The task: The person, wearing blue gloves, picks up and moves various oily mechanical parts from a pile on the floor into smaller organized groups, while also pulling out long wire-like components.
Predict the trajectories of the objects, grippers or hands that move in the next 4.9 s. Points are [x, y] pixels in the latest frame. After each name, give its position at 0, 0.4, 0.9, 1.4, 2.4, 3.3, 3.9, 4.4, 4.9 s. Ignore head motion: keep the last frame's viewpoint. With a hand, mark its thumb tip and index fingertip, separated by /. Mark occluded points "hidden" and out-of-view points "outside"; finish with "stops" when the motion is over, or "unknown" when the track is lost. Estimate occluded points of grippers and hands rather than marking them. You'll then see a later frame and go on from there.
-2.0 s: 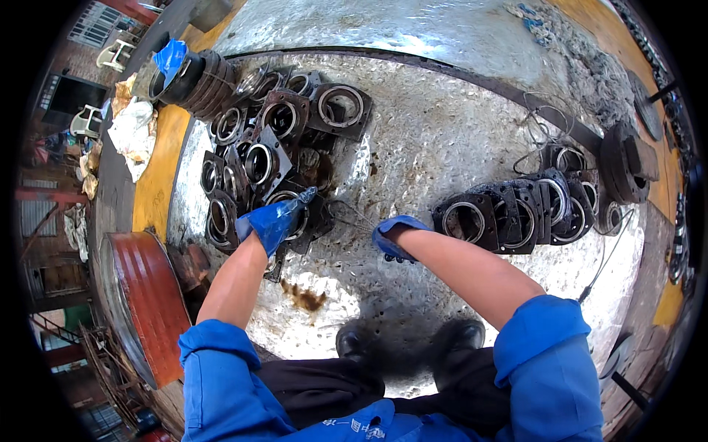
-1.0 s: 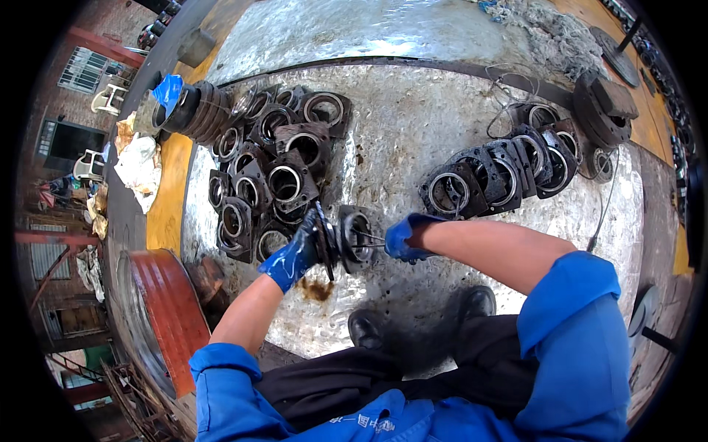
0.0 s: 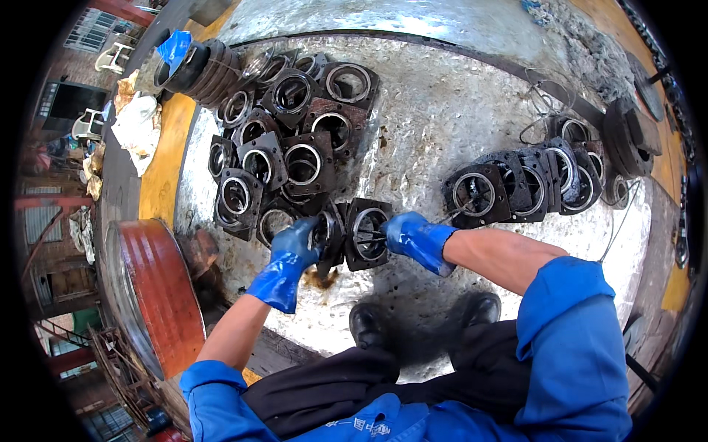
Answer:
looped steel wire cable: [372, 235] [372, 232] [397, 229] [460, 170] [454, 123] [443, 123] [427, 126] [387, 146] [407, 131]
bunch of oily square flange plates: [348, 235] [351, 232] [362, 221] [456, 228] [438, 223] stops
bunch of dark square flange plates: [259, 165] [259, 165] [259, 165] [259, 165] [259, 165] [261, 165] [257, 167] [271, 191] [274, 195]
left hand: [323, 240]/[315, 218] [316, 229]/[313, 222] [337, 223]/[339, 215] [434, 131]/[452, 104] [252, 179]/[219, 175] [263, 173]/[236, 154] [286, 164]/[255, 143] [294, 204]/[282, 167] [264, 196]/[242, 156]
right hand: [394, 240]/[392, 239] [396, 240]/[395, 239] [414, 244]/[412, 238] [486, 199]/[453, 121] [431, 176]/[432, 183] [421, 174]/[422, 187] [412, 179]/[415, 190] [381, 198]/[393, 206] [396, 186]/[403, 197]

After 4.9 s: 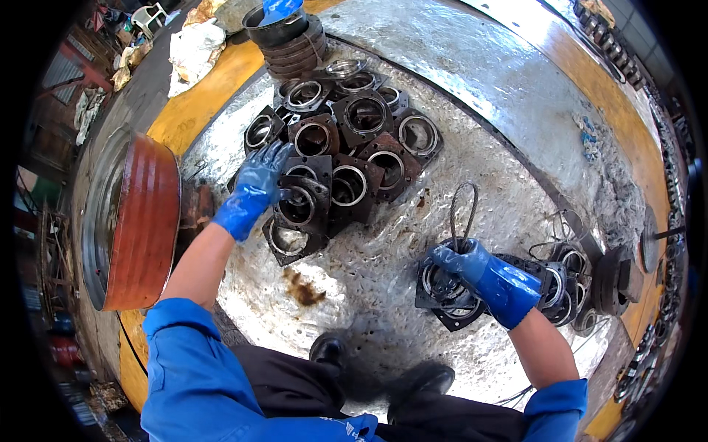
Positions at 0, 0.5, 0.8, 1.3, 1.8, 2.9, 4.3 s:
looped steel wire cable: [464, 211] [458, 214] [456, 232] [448, 231] [426, 242] [349, 252] [481, 268]
bunch of dark square flange plates: [302, 197] [301, 196] [304, 218] [299, 219] [326, 240] [340, 246] [471, 325]
left hand: [292, 192]/[293, 145] [295, 192]/[304, 150] [298, 212]/[299, 176] [294, 212]/[296, 185] [324, 233]/[321, 208] [333, 220]/[328, 211] [546, 253]/[530, 215]
right hand: [433, 252]/[431, 262] [430, 254]/[433, 266] [428, 267]/[430, 274] [422, 270]/[423, 276] [409, 282]/[413, 288] [366, 269]/[369, 268] [469, 299]/[479, 242]

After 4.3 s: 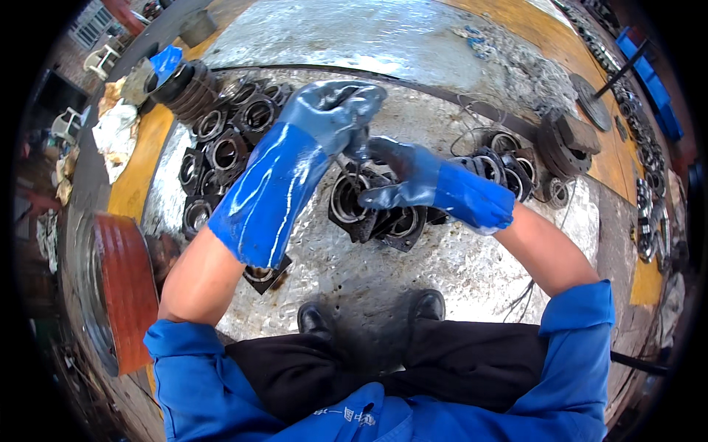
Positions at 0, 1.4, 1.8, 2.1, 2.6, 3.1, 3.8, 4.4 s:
looped steel wire cable: [354, 160] [349, 133] [282, 161] [288, 186] [293, 212] [317, 207] [306, 179] [304, 181]
bunch of dark square flange plates: [356, 201] [338, 193] stops
square metal flange plate: [265, 273] [264, 242] [270, 218] [248, 175] [305, 212] [320, 203] [321, 214] [311, 206]
left hand: [379, 110]/[369, 100] [285, 263]/[272, 249] [252, 201]/[261, 199] [247, 166]/[249, 161] [284, 199]/[271, 187] [305, 199]/[296, 197] [301, 169]/[294, 165] [267, 187]/[249, 194]
right hand: [368, 194]/[356, 148] [329, 176]/[337, 182] [314, 185]/[323, 188] [326, 207]/[327, 202] [322, 228]/[323, 221] [358, 226]/[358, 217] [317, 214]/[316, 203] [316, 208]/[317, 202]

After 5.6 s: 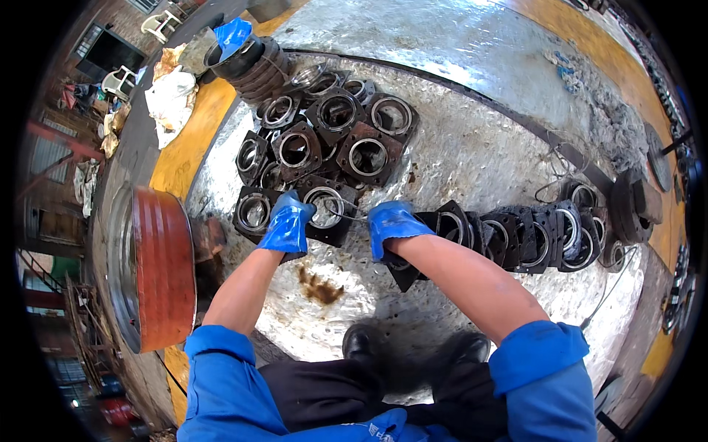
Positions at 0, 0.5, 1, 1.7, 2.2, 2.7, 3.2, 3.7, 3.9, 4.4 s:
looped steel wire cable: [344, 210] [331, 216] [341, 211] [386, 217] [334, 215] [385, 216] [442, 217] [474, 196] [486, 201] [503, 220]
row of strung metal flange plates: [517, 236] [517, 236] [517, 236] [517, 236] [501, 250] [497, 251] [532, 292] [549, 315] stops
bunch of oily square flange plates: [476, 235] [476, 235] [476, 235] [468, 249] [433, 239] [433, 251] [482, 296] [510, 289] [517, 280] [517, 285]
bunch of dark square flange plates: [449, 229] [449, 229] [449, 229] [451, 246] [413, 237] [419, 243] [472, 274] [501, 266] [507, 263] [508, 264]
square metal flange plate: [406, 269] [406, 269] [406, 269] [444, 251] [401, 236] [410, 237] [470, 254] [502, 251] [514, 249] [514, 256]
small stack of square flange plates: [325, 209] [357, 217] [368, 214] [413, 237] [375, 230] [386, 229] [460, 234] [496, 232] [505, 231] [516, 243]
left hand: [312, 207]/[304, 202] [322, 197]/[313, 190] [343, 203]/[350, 208] [365, 184]/[372, 174] [320, 205]/[326, 204] [352, 210]/[364, 211] [449, 223]/[453, 219] [483, 220]/[489, 219] [484, 217]/[487, 216] [513, 201]/[499, 211]
right hand: [383, 242]/[384, 237] [380, 231]/[384, 227] [396, 213]/[397, 198] [520, 204]/[519, 177] [483, 219]/[482, 214] [473, 219]/[474, 219] [517, 270]/[515, 266] [559, 277]/[561, 259] [505, 317]/[502, 302] [482, 305]/[481, 290]

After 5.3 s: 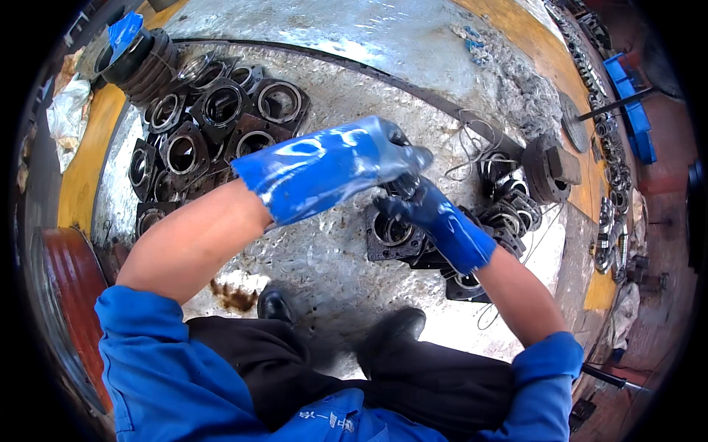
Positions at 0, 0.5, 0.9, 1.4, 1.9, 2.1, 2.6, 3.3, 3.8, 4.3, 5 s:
looped steel wire cable: [407, 180] [388, 192] [376, 230] [307, 154] [334, 129] [294, 146] [281, 161] [276, 170] [297, 171] [327, 146] [427, 139]
rusty square flange plate: [256, 145] [256, 145] [256, 145] [256, 145] [256, 145] [256, 145] [254, 155] [259, 160] [290, 166] [341, 184] [376, 208]
left hand: [422, 172]/[389, 171] [409, 157]/[393, 192] [363, 207]/[355, 214] [252, 57]/[256, 74] [224, 126]/[225, 130] [232, 153]/[224, 147] [244, 144]/[219, 149] [243, 145]/[231, 149] [282, 156]/[279, 152] [323, 131]/[323, 125] [410, 129]/[408, 129]
right hand: [384, 184]/[375, 180] [375, 233]/[380, 227] [376, 256]/[379, 257] [341, 219]/[343, 209] [332, 168]/[339, 195] [325, 189]/[337, 206] [311, 194]/[312, 210] [301, 193]/[304, 199] [302, 191]/[305, 196] [341, 219]/[337, 215] [377, 191]/[365, 189]

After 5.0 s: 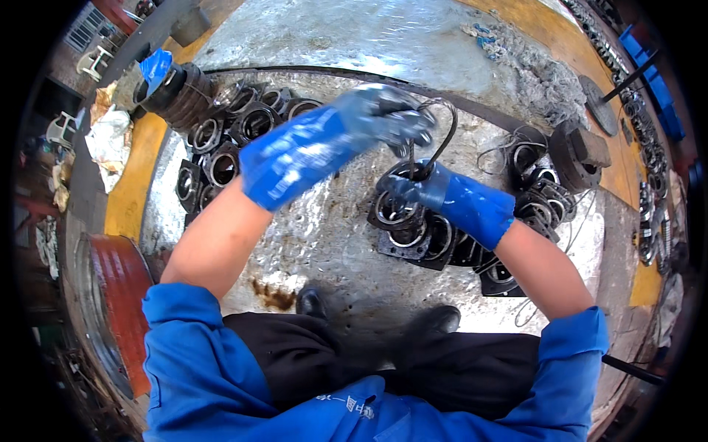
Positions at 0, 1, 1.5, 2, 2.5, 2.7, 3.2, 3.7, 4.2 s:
looped steel wire cable: [435, 133] [399, 123] [412, 117] [408, 124] [386, 137] [389, 133] [305, 141] [303, 175] [302, 196]
rusty square flange plate: [398, 204] [384, 208] stops
black square flange plate: [257, 123] [252, 126] [299, 115] [307, 124] [301, 120] [307, 136] [292, 196] [282, 202] [276, 200]
left hand: [409, 122]/[411, 124] [267, 139]/[260, 129] [297, 143]/[294, 117] [302, 141]/[307, 129] [301, 141]/[304, 134] [321, 165]/[311, 146] [280, 193]/[285, 191] [269, 195]/[277, 193] [272, 196]/[278, 190]
right hand: [393, 186]/[383, 185] [363, 164]/[362, 177] [374, 155]/[371, 173] [370, 161]/[366, 176] [364, 175]/[365, 187] [367, 176]/[367, 186] [345, 179]/[348, 181] [344, 190]/[349, 188] [324, 209]/[327, 207]

